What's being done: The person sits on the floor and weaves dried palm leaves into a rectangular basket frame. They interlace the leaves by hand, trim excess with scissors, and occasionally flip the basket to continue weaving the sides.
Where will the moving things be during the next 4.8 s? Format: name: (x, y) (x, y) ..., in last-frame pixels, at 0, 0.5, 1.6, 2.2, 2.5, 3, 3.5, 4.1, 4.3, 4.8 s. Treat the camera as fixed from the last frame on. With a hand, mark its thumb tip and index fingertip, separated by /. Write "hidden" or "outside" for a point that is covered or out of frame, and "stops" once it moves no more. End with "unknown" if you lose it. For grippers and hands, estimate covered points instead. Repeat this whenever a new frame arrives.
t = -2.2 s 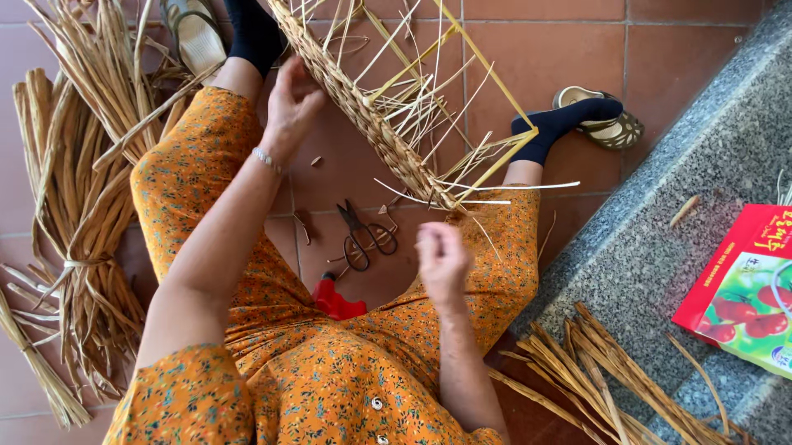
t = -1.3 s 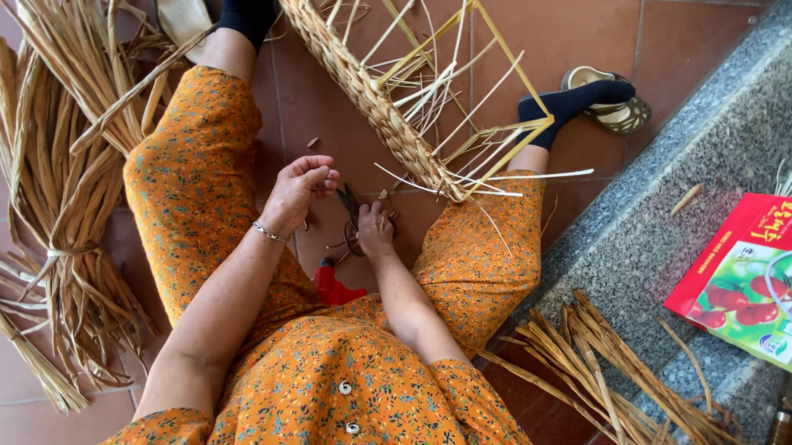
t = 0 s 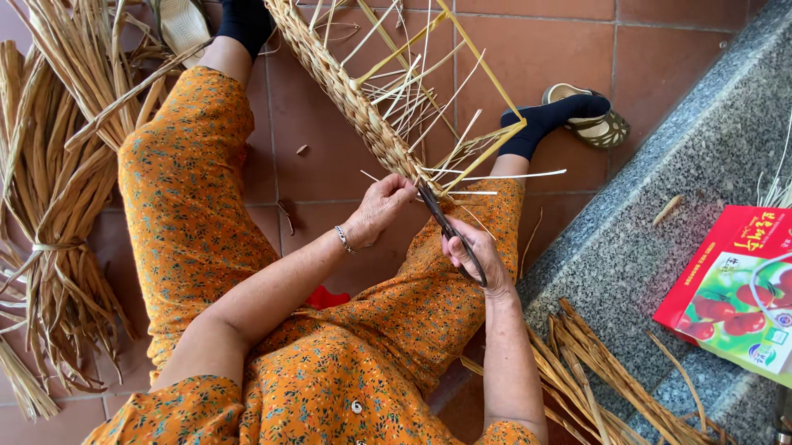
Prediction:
woven basket with yellow wire frame: (377, 93) (375, 86) (379, 103) (377, 91) (377, 67) (377, 67) (380, 70) (345, 123) (373, 111) (416, 118)
black metal scissors: (450, 231) (451, 216) (418, 251) (417, 258) (387, 220) (364, 221) (363, 233) stops
left hand: (413, 191)/(412, 195) (413, 188)/(413, 193) (399, 221)/(404, 213) (398, 201)/(399, 196) (341, 143)/(342, 135) (246, 18)/(251, 14) outside (201, 72)/(201, 43) (197, 126)/(196, 62) (223, 168)/(216, 90)
right hand: (454, 241)/(437, 215) (446, 213)/(438, 197) (431, 252)/(433, 227) (432, 262)/(414, 245) (363, 231)/(376, 217) (328, 227)/(341, 193) (450, 201)/(429, 196) (462, 211)/(454, 198) (508, 238)/(489, 210) (513, 267)/(540, 231)

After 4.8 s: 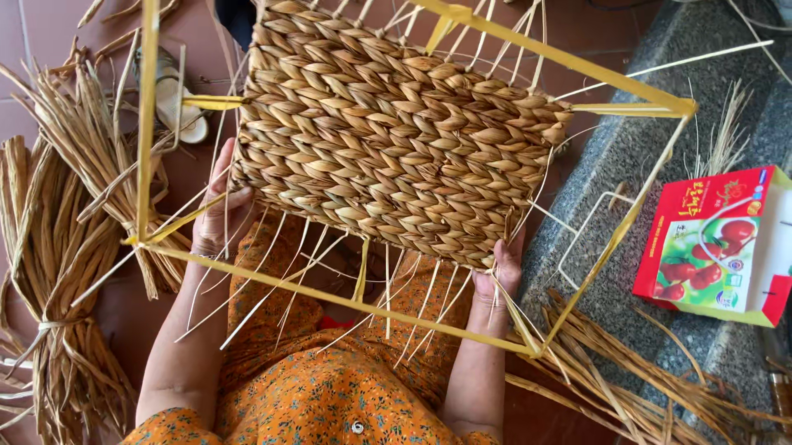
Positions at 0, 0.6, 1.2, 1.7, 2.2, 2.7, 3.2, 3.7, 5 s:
woven basket with yellow wire frame: (396, 142) (366, 152) (371, 145) (392, 153) (405, 164) (413, 157) (402, 165) (402, 156) (429, 111)
left hand: (251, 194)/(237, 136) (223, 209)/(214, 161) (196, 153)/(217, 142) (200, 40)/(198, 69) (234, 91)/(252, 96) (247, 71)/(266, 80) (244, 141)/(271, 145) (254, 124)/(271, 133) (281, 129)/(274, 93)
right hand: (500, 243)/(515, 212) (477, 252)/(505, 213) (548, 214)/(512, 196) (574, 146)/(564, 149) (569, 167)/(562, 172) (551, 177)/(545, 186) (551, 186)/(560, 163) (524, 217)/(514, 224) (643, 190)/(585, 189)

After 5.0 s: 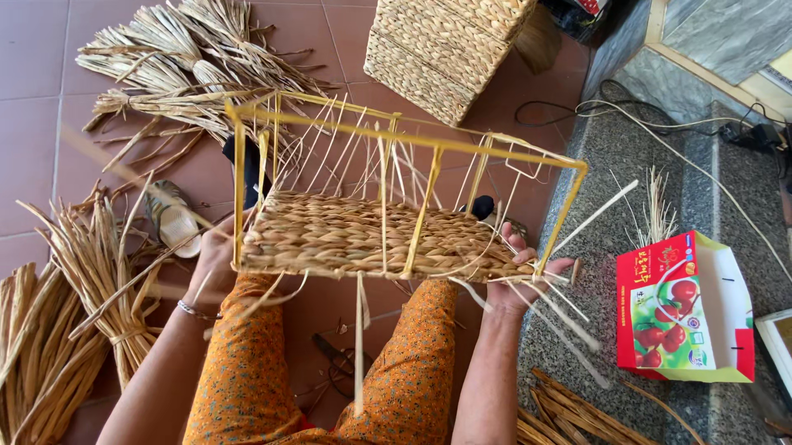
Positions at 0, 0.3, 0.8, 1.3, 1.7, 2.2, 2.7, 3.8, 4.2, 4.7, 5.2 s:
woven basket with yellow wire frame: (390, 216) (389, 236) (391, 242) (429, 243) (425, 251) (410, 258) (376, 256) (376, 255) (386, 255) (379, 247) (377, 244)
left hand: (263, 240)/(259, 213) (264, 248)/(273, 224) (279, 261)/(283, 235) (239, 235)/(236, 223) (368, 251)/(378, 246) (372, 198)/(382, 196) (326, 201)/(332, 203) (354, 214)/(346, 192) (389, 211)/(392, 210) (404, 303)/(401, 297) (357, 191)/(364, 188)
right hand: (571, 264)/(522, 267) (562, 268)/(525, 276) (513, 262)/(495, 247) (458, 269)/(474, 256) (428, 295)/(448, 283) (382, 325)/(402, 296) (457, 207)/(460, 193) (456, 199)/(457, 198) (471, 201)/(456, 204) (471, 202)/(456, 204) (437, 202)/(439, 194)

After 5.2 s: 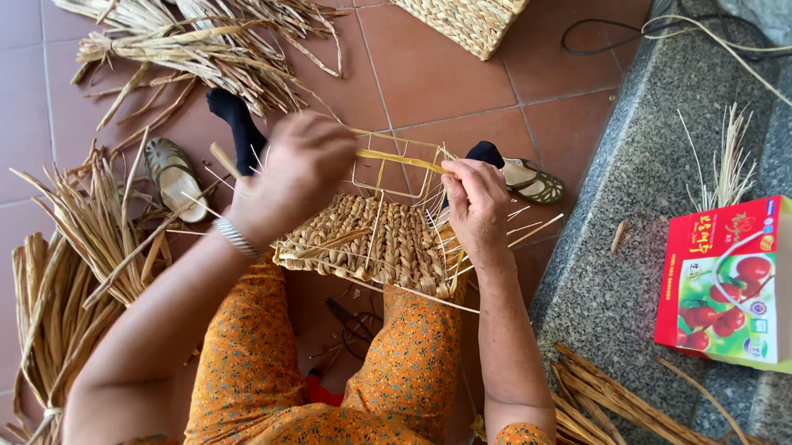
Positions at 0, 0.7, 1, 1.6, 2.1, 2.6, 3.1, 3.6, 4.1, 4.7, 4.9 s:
woven basket with yellow wire frame: (369, 229) (381, 232) (385, 240) (376, 237) (377, 234) (374, 224) (378, 223) (375, 202) (383, 205) (383, 205) (390, 196)
left hand: (342, 163)/(350, 160) (417, 169)/(415, 165) (404, 182)/(417, 173) (405, 179)/(405, 177) (404, 179)/(413, 172) (421, 169)/(416, 165) (427, 154)/(428, 140) (316, 234)/(325, 218) (320, 214)/(326, 202) (376, 231)/(374, 228) (373, 225)/(371, 225)
right hand: (446, 174)/(448, 165) (435, 175)/(445, 171) (431, 181)/(438, 173) (421, 184)/(426, 181) (428, 181)/(435, 172) (442, 164)/(439, 164) (451, 161)/(450, 164) (458, 135)/(461, 141) (461, 130)/(465, 121) (482, 131)/(499, 109) (495, 184)/(499, 172)

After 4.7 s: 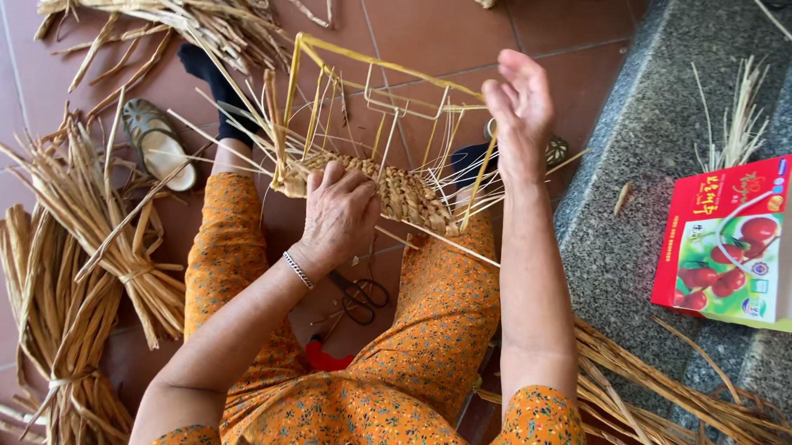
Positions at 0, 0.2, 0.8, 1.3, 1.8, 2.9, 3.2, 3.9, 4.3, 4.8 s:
woven basket with yellow wire frame: (384, 167) (389, 158) (391, 137) (400, 117) (400, 112) (364, 73) (355, 140) (361, 131) (394, 56) (394, 56)
left hand: (377, 195)/(375, 191) (374, 188)/(372, 189) (386, 145)/(382, 152) (403, 101)/(393, 110) (306, 139)/(291, 122) (315, 40)/(312, 20) (331, 65)/(337, 59) (302, 167)/(298, 186) (335, 54)/(324, 42) (319, 90)/(314, 60)
right hand: (488, 84)/(507, 58) (501, 143)/(505, 130) (483, 139)/(480, 147) (491, 101)/(500, 126) (493, 66)/(502, 76) (430, 147)/(435, 140) (434, 150)/(431, 153) (431, 149)/(429, 146) (410, 88)/(416, 82) (538, 170)/(539, 161)

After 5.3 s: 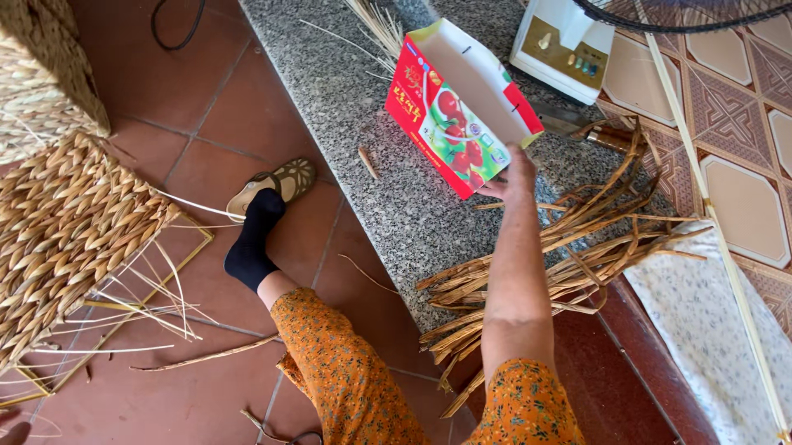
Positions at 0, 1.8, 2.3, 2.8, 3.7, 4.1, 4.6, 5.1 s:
red fruit-print cardboard box: (460, 109) (228, 95) stops
thick bundle of pale strips: (377, 31) (431, 83) (407, 142) (405, 129) (462, 196) (440, 183) (400, 150) (222, 223)
thin bundle of pale strips: hidden hidden (408, 191) (408, 191) (408, 191) (411, 193) (364, 174) (184, 235)
right hand: (508, 138)/(500, 151) (452, 125)/(462, 106) (428, 196)/(444, 190) (417, 164)/(426, 162) (465, 210)/(464, 206) (426, 230)/(449, 209) (386, 256)/(395, 221) (229, 394)/(229, 355)

